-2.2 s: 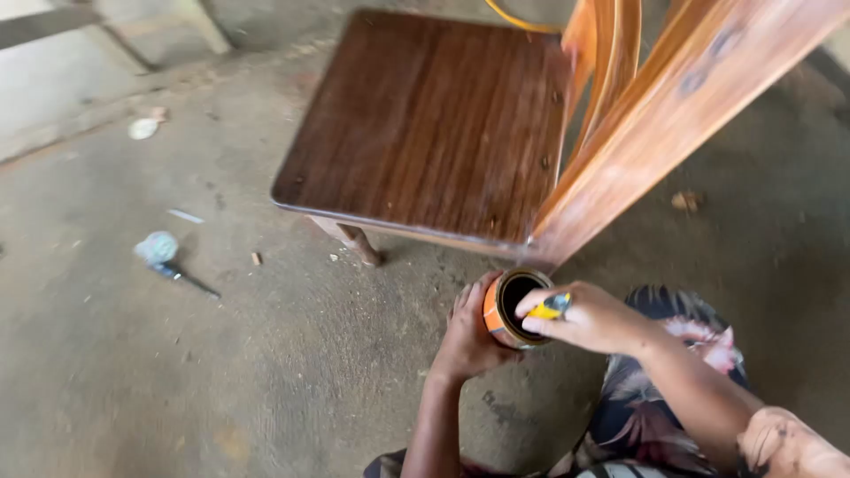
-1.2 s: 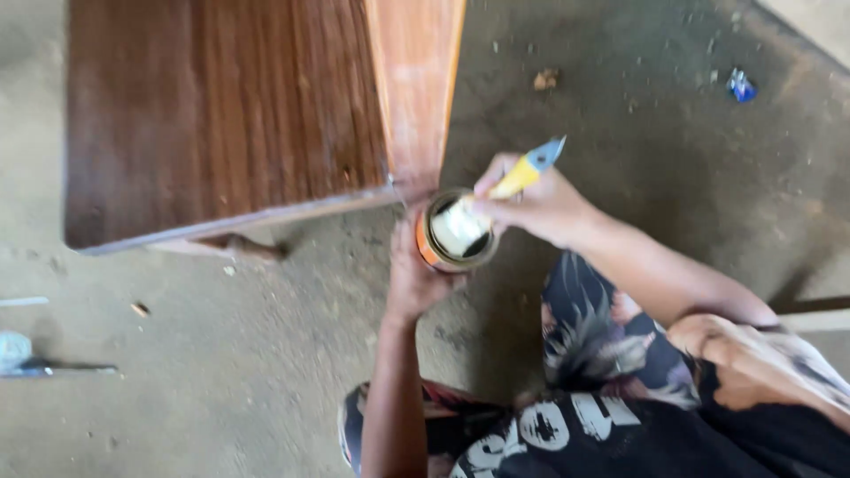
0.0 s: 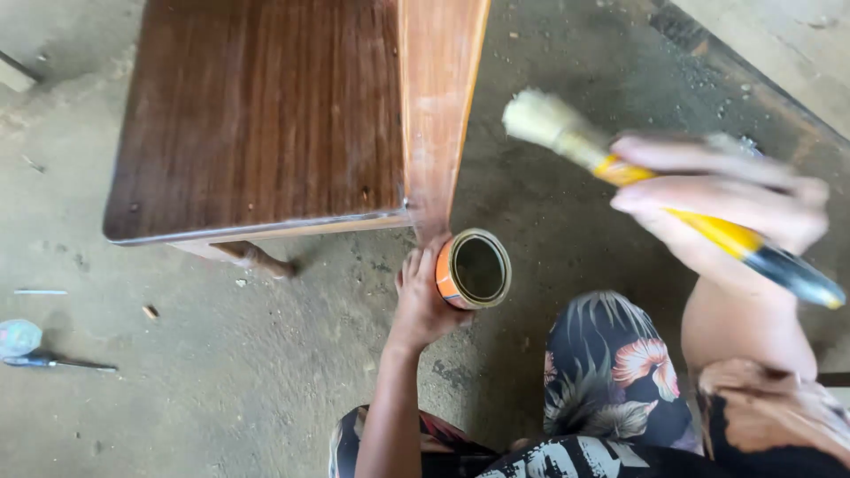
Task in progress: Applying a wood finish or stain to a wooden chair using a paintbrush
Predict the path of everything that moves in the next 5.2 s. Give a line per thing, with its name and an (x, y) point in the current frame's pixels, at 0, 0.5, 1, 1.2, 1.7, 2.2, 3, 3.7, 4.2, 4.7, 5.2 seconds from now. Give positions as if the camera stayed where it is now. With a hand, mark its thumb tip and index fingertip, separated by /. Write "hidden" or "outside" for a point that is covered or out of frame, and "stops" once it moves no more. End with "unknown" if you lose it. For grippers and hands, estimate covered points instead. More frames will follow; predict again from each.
orange can of wood finish: (471, 270) (369, 267) (327, 259) (331, 253) (333, 268) (313, 270) (295, 276) (300, 274) (282, 286) stops
yellow-handled paintbrush: (657, 197) (479, 246) (428, 278) (338, 182) (372, 177) (392, 209) outside (511, 27) (551, 46) outside outside
left hand: (467, 312)/(449, 238) (393, 307)/(342, 242) (360, 296)/(291, 242) (364, 292)/(289, 237) (364, 307)/(295, 254) (345, 304)/(281, 252) (332, 314)/(258, 264) (337, 308)/(263, 262) (323, 311)/(243, 271) (321, 307)/(254, 263) (324, 305)/(264, 273)
right hand: (621, 206)/(635, 192) (493, 243)/(472, 247) (418, 268)/(407, 246) (333, 185)/(329, 187) (396, 174)/(394, 156) (404, 209)/(377, 187) (409, 18)/(406, 28) unknown

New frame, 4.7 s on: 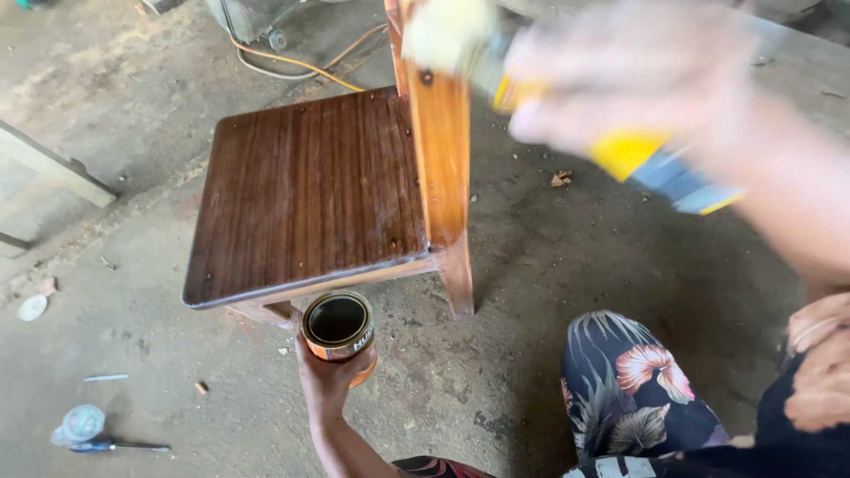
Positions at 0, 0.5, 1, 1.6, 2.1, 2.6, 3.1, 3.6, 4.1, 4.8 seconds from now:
orange can of wood finish: (339, 332) (339, 329) (319, 340) (305, 327) (311, 314) (313, 310) (301, 322) (301, 314) (308, 313) (319, 315)
yellow-handled paintbrush: (564, 113) (542, 55) outside (498, 269) (482, 293) (489, 265) (505, 227) (492, 278) (489, 273) (485, 268)
left hand: (373, 353)/(315, 315) (376, 352)/(323, 324) (356, 347)/(292, 340) (343, 323)/(274, 330) (354, 316)/(282, 316) (356, 310)/(278, 310) (353, 320)/(277, 318) (338, 321)/(271, 314) (340, 319)/(287, 303) (338, 329)/(308, 302)
right hand: (529, 131)/(530, 121) (512, 104)/(526, 85) (542, 62)/(535, 4) (499, 273)/(489, 270) (480, 291)/(473, 291) (481, 271)/(468, 263) (501, 247)/(497, 240) (494, 281)/(488, 284) unknown

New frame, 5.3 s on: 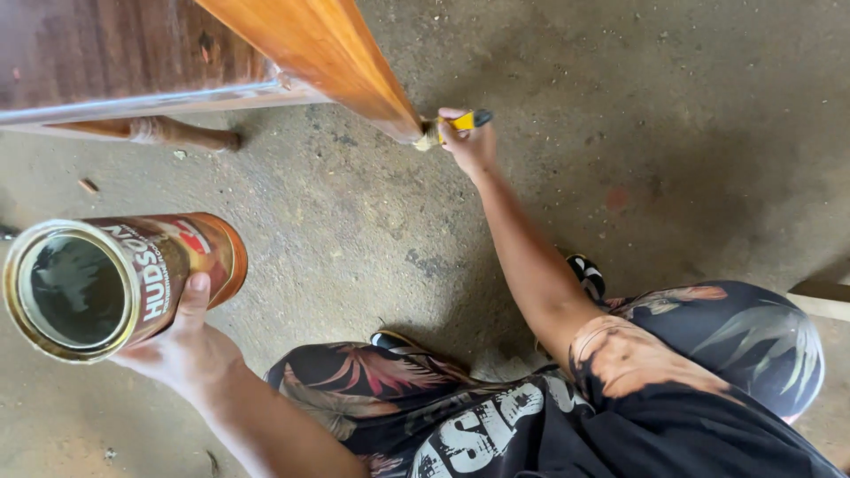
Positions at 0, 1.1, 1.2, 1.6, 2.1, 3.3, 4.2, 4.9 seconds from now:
orange can of wood finish: (120, 283) (126, 288) (122, 283) (113, 287) (107, 294) (104, 307) (120, 289) (106, 287)
yellow-handled paintbrush: (452, 127) (446, 139) (451, 141) (423, 176) (440, 153) (430, 159) (421, 167) (374, 168)
left hand: (191, 275)/(71, 286) (193, 280)/(73, 295) (196, 278)/(78, 293) (201, 281)/(68, 292) (193, 287)/(56, 302) (189, 298)/(53, 316) (209, 291)/(63, 307) (206, 284)/(66, 287)
right hand: (440, 128)/(442, 113) (431, 136)/(436, 129) (431, 130)/(436, 125) (415, 172)/(425, 166) (431, 145)/(447, 143) (419, 157)/(432, 146) (409, 167)/(426, 156) (356, 175)/(384, 173)

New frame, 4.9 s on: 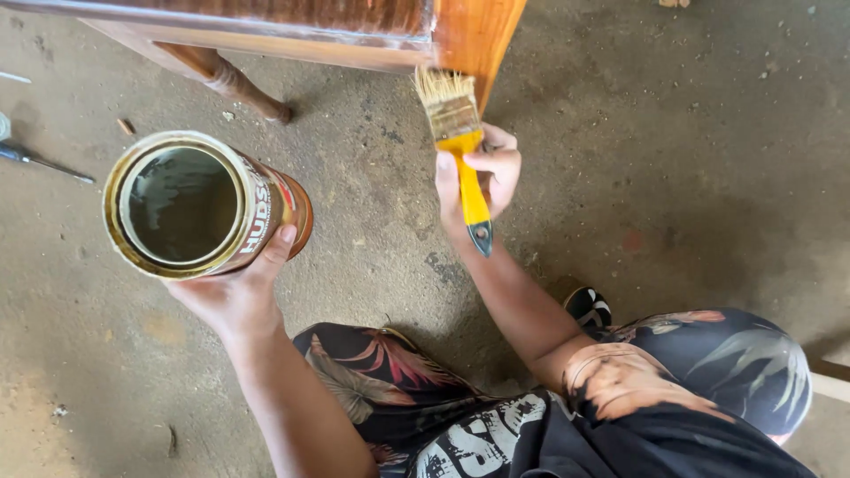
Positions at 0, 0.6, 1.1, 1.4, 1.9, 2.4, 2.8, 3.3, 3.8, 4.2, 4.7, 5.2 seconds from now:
orange can of wood finish: (202, 206) (213, 207) (188, 224) (193, 229) (187, 224) (165, 225) (180, 219) (180, 217) (164, 217) stops
yellow-handled paintbrush: (460, 153) (329, 144) outside (319, 55) outside outside (395, 70) (255, 124) (371, 29) outside (346, 49) (304, 111)
wooden chair: (305, 20) (305, 20) (305, 20) (305, 20) outside outside stops
left hand: (285, 225)/(168, 197) (287, 220)/(174, 200) (260, 231)/(151, 225) (262, 234)/(153, 226) (251, 238)/(148, 225) (238, 238)/(126, 223) (254, 233)/(133, 209) (249, 219)/(137, 216) (238, 226)/(122, 214) (235, 225)/(117, 215) (237, 225)/(116, 213) (237, 218)/(124, 219)
right hand: (440, 156)/(468, 159) (327, 158)/(318, 135) (356, 7)/(425, 3) (297, 54)/(295, 94) outside outside (388, 75)/(383, 79) (250, 135)/(246, 139) (348, 55)/(348, 64) outside/(567, 1) (318, 63)/(322, 75) (285, 115)/(293, 132)

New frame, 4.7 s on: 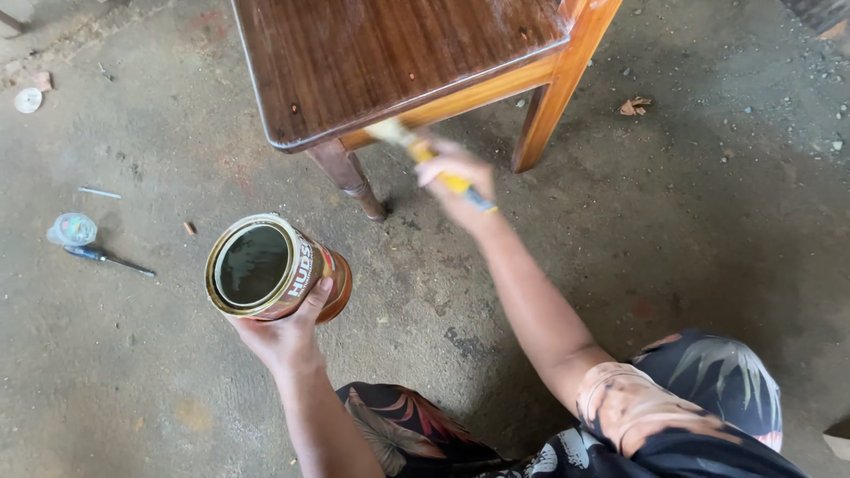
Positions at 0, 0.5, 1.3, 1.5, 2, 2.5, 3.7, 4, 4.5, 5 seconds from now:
orange can of wood finish: (274, 270) (272, 271) (168, 253) (148, 169) (216, 122) (244, 128) (198, 123) (187, 128) stops
yellow-handled paintbrush: (430, 162) (392, 199) (388, 247) (543, 182) (550, 178) (468, 219) (610, 3) (613, 65) (469, 157) (379, 212)
left hand: (327, 279)/(240, 264) (327, 274)/(240, 271) (249, 243)/(114, 241) (232, 189)/(89, 170) (278, 138)/(188, 109) (303, 143)/(219, 98) (256, 150)/(144, 110) (243, 145)/(130, 111) (260, 142)/(158, 121) (259, 145)/(152, 123)
right hand: (409, 169)/(412, 176) (377, 201)/(382, 212) (394, 260)/(381, 249) (526, 180)/(523, 198) (526, 175)/(520, 201) (468, 220)/(458, 228) (614, 2)/outside (599, 72)/(602, 70) (447, 166)/(453, 188) (360, 199)/(370, 225)

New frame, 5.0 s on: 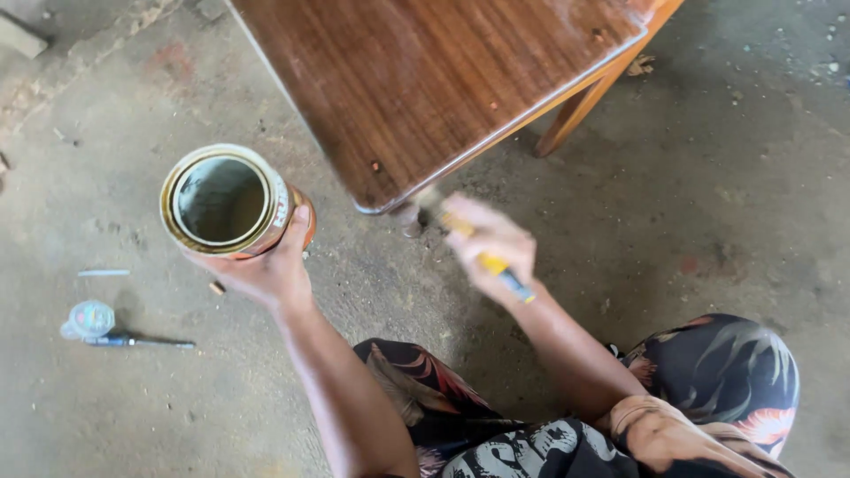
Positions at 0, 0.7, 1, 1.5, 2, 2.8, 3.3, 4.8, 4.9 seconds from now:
yellow-handled paintbrush: (471, 242) (426, 258) (433, 251) (449, 241) (461, 224) (453, 242) (478, 204) (441, 220) (441, 216)
left hand: (304, 198)/(189, 209) (300, 195)/(187, 205) (300, 196)/(187, 207) (305, 199)/(196, 205) (311, 200)/(204, 201) (306, 211)/(194, 209) (307, 216)/(195, 216) (310, 210)/(199, 214) (312, 210)/(200, 217)
right hand: (450, 233)/(463, 256) (416, 265)/(427, 272) (421, 266)/(428, 271) (437, 257)/(443, 256) (447, 227)/(449, 235) (438, 243)/(448, 251) (472, 209)/(482, 215) (436, 221)/(444, 219) (438, 221)/(446, 220)

